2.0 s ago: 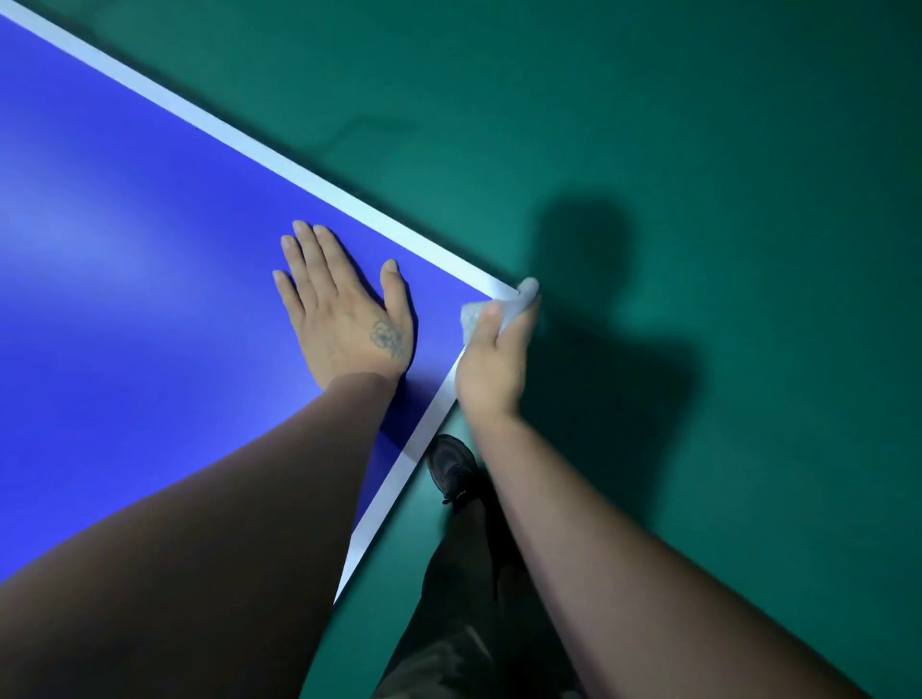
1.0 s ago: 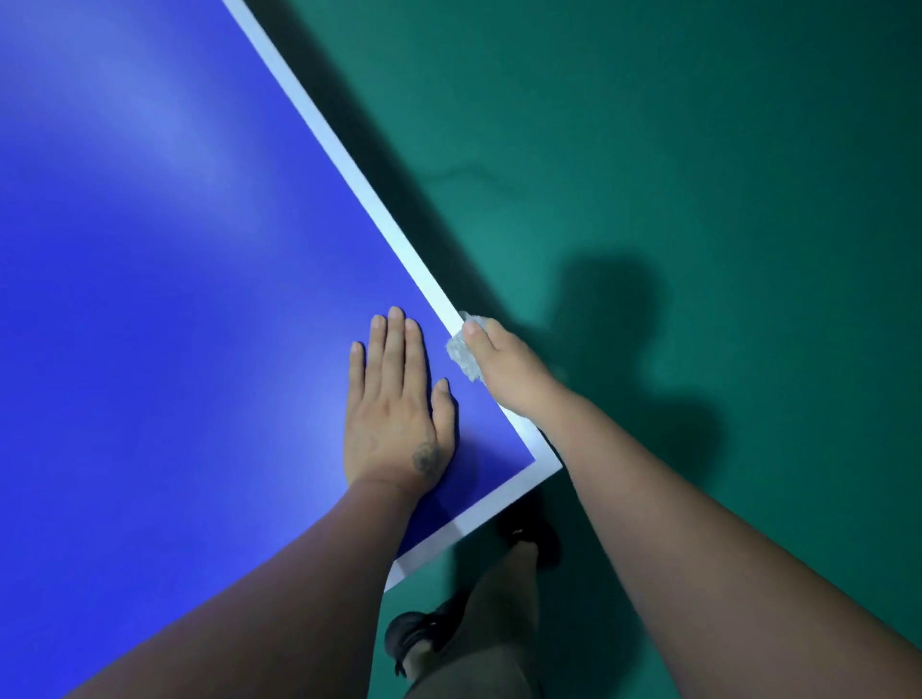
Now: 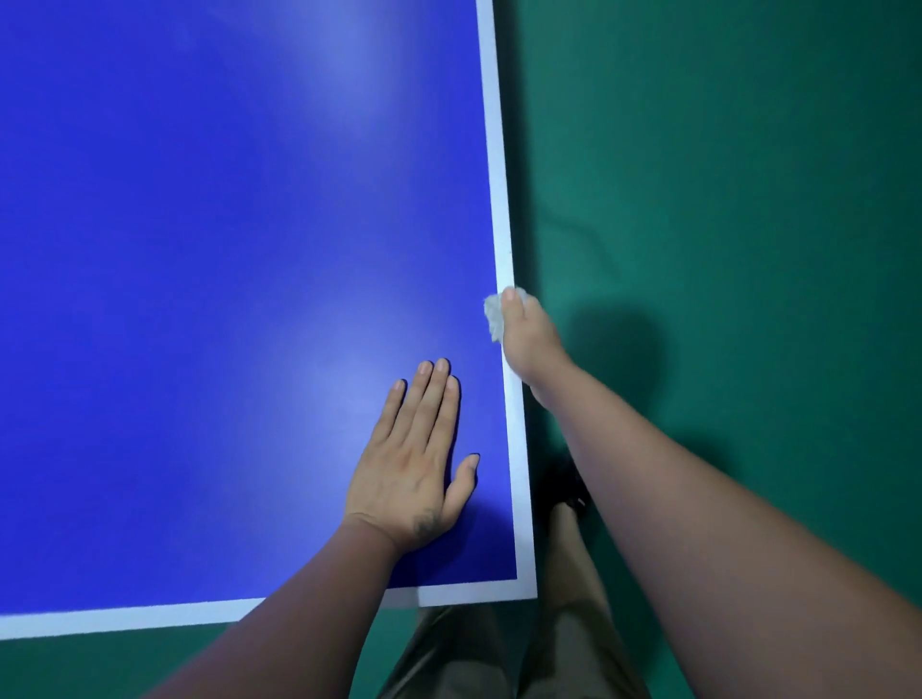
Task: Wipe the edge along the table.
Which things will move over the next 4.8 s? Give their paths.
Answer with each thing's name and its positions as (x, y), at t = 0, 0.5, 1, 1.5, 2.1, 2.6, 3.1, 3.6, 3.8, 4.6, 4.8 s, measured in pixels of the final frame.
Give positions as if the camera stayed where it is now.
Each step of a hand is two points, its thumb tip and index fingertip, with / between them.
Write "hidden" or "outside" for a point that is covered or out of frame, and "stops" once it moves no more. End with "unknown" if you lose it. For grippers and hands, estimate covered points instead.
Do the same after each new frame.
small light gray cleaning cloth: (501, 310) (510, 410) (495, 240) (498, 254) (492, 123) (486, 111) (484, 27) (484, 71) (476, 30) outside outside
left hand: (464, 447)/(444, 377) (473, 294)/(451, 250) (454, 128)/(418, 95) (440, 129)/(416, 94) (439, 129)/(416, 92) (438, 134)/(415, 96) (438, 130)/(417, 93) (438, 135)/(414, 102) (445, 83)/(418, 53) outside outside
right hand: (508, 294)/(502, 326) (514, 398)/(522, 372) (504, 218)/(504, 218) (508, 233)/(510, 223) (495, 99)/(495, 110) (492, 81)/(495, 92) (485, 10)/(477, 32) (484, 47)/(494, 55) outside/(477, 30) outside outside

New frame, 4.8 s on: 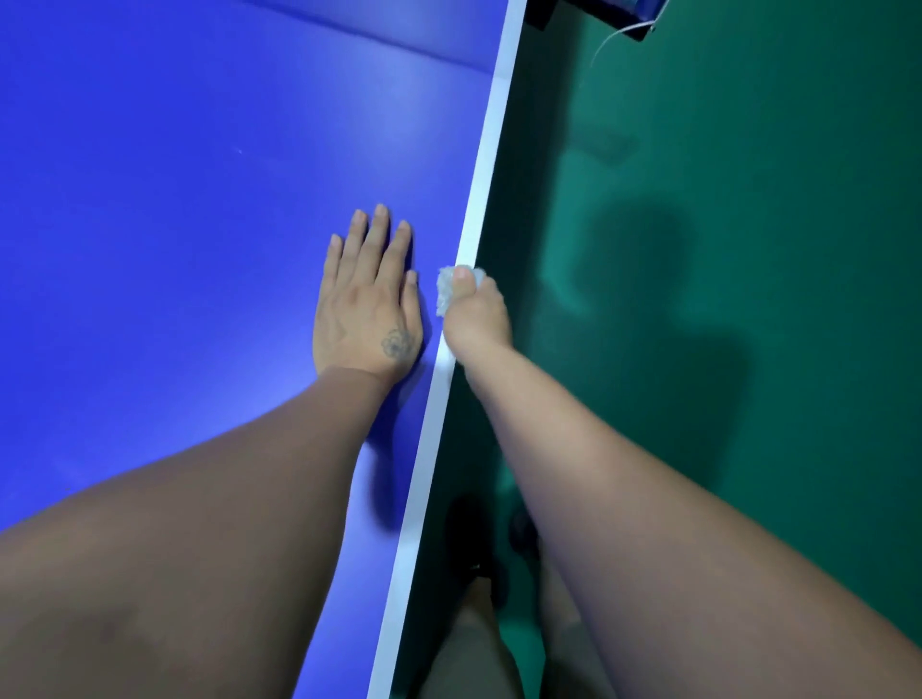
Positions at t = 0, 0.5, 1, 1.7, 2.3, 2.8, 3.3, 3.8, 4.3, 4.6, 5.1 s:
small light gray cleaning cloth: (457, 285) (453, 337) (471, 219) (492, 151) (403, 180) (209, 96) (408, 252) (480, 143) (496, 131) (510, 41) (510, 158)
left hand: (404, 269)/(394, 219) (403, 268)/(395, 219) (400, 271)/(394, 219) (398, 272)/(396, 221) (378, 274)/(345, 216) (206, 296)/(155, 262) (278, 194)/(243, 161) (427, 70)/(410, 34) (445, 38)/outside stops
right hand: (464, 269)/(447, 279) (455, 321)/(477, 304) (478, 198)/(470, 213) (495, 139)/(519, 123) (401, 227)/(397, 168) (217, 158)/(181, 87) (406, 305)/(394, 244) (482, 162)/(510, 101) (500, 117)/(520, 109) (518, 24)/(531, 22) (515, 141)/(501, 147)

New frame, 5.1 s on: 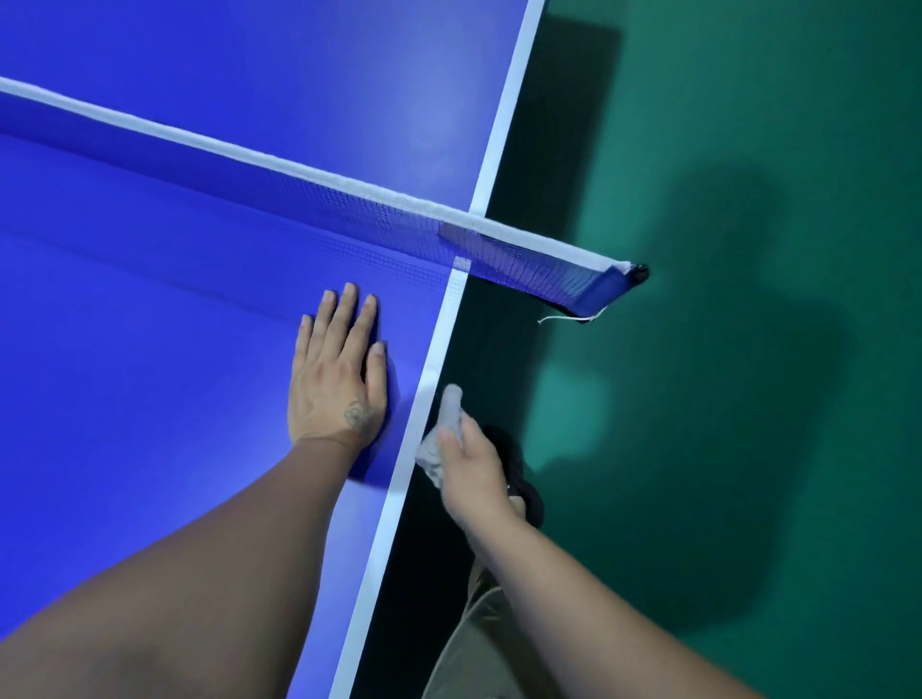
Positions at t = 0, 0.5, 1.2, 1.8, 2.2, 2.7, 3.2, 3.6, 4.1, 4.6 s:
small light gray cleaning cloth: (439, 435) (714, 418) (678, 249) (499, 178) (503, 166) (531, 56) (524, 82) outside (535, 47) outside
left hand: (369, 339)/(361, 292) (421, 354)/(410, 307) (507, 61)/(507, 27) (481, 94)/(479, 61) (505, 36)/(507, 12) (491, 2)/outside (496, 8)/outside (495, 13)/outside outside outside
right hand: (442, 424)/(436, 415) (760, 422)/(709, 400) (723, 260)/(679, 242) (500, 174)/(493, 178) (482, 166)/(506, 169) (521, 36)/(543, 56) (517, 68)/(545, 71) outside (525, 35)/(548, 40) outside

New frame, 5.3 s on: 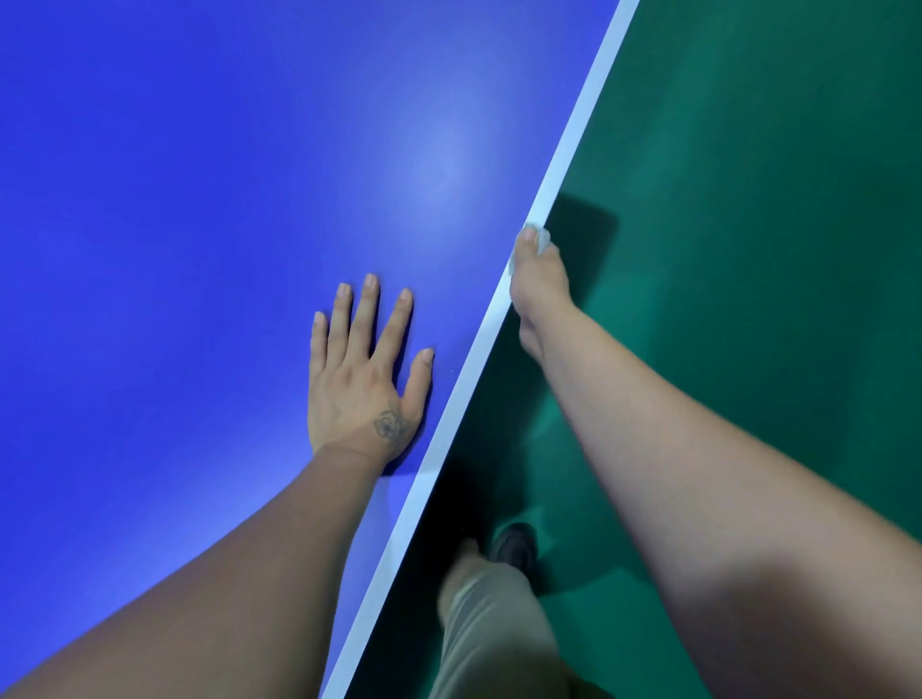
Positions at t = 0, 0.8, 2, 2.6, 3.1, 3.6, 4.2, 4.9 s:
small light gray cleaning cloth: (537, 239) (578, 140) (618, 58) outside outside outside outside outside
left hand: (421, 350)/(395, 289) (414, 352)/(390, 297) (572, 25)/outside (568, 29)/outside outside outside outside outside
right hand: (526, 233)/(519, 243) (571, 122)/(559, 147) (609, 35)/(616, 60) outside outside outside outside outside

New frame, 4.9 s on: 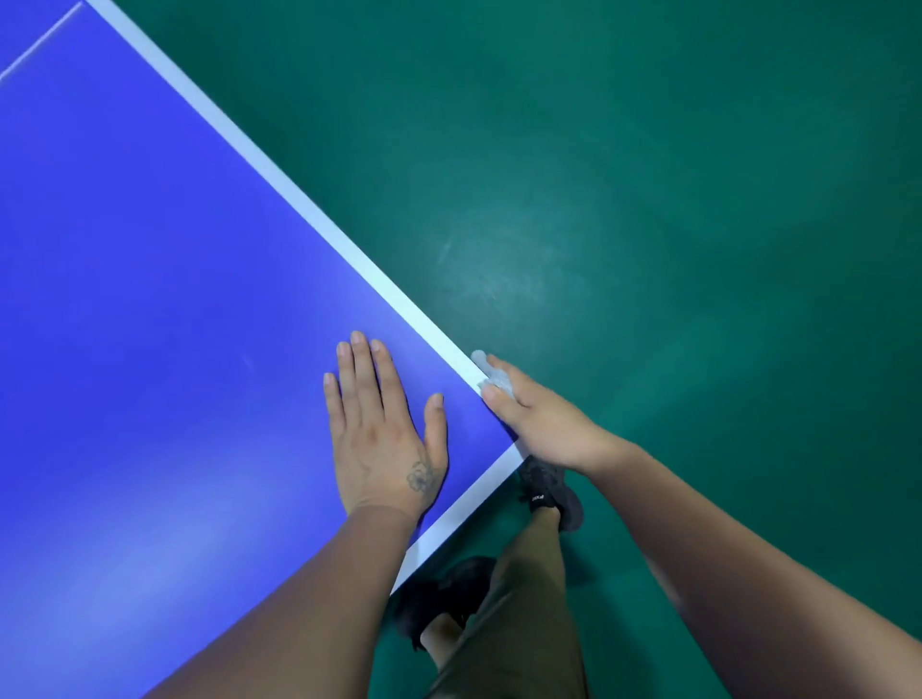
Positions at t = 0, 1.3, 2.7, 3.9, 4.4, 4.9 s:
small light gray cleaning cloth: (493, 375) (402, 287) (312, 196) (169, 53) (158, 43) (133, 15)
left hand: (426, 394)/(368, 348) (393, 375)/(351, 340) (214, 193)/(183, 176) (221, 195)/(187, 187) outside outside
right hand: (481, 384)/(479, 351) (389, 297)/(398, 265) (290, 194)/(310, 193) (144, 56)/(169, 54) (131, 35)/(165, 42) (107, 9)/(138, 10)

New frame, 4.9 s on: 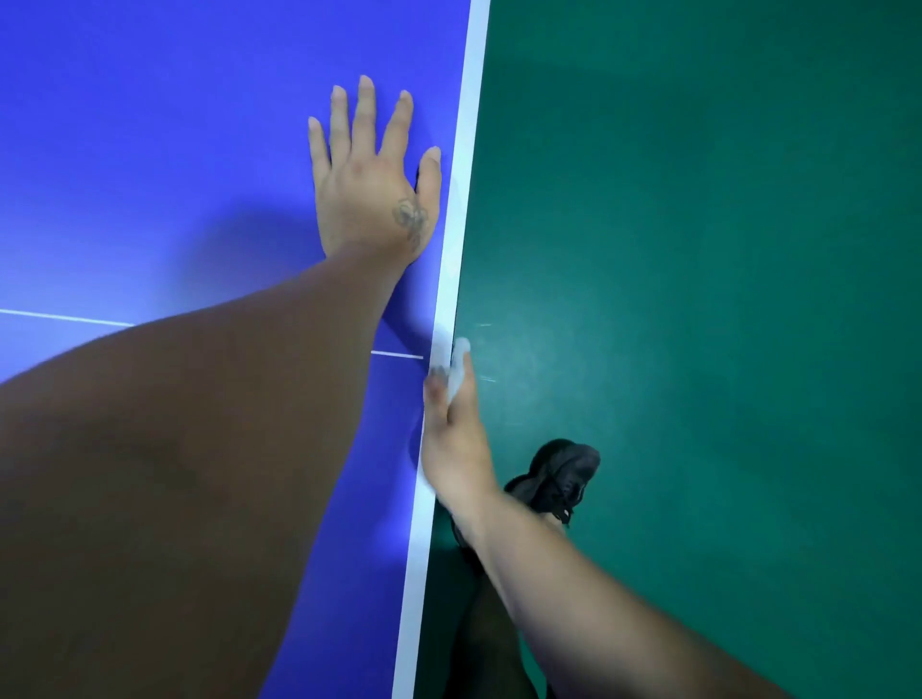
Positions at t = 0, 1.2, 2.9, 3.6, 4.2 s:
small light gray cleaning cloth: (455, 370) (473, 170) outside outside outside
left hand: (428, 147)/(397, 91) (402, 146)/(390, 95) outside outside outside
right hand: (437, 370)/(467, 341) (456, 161)/(486, 154) outside outside outside

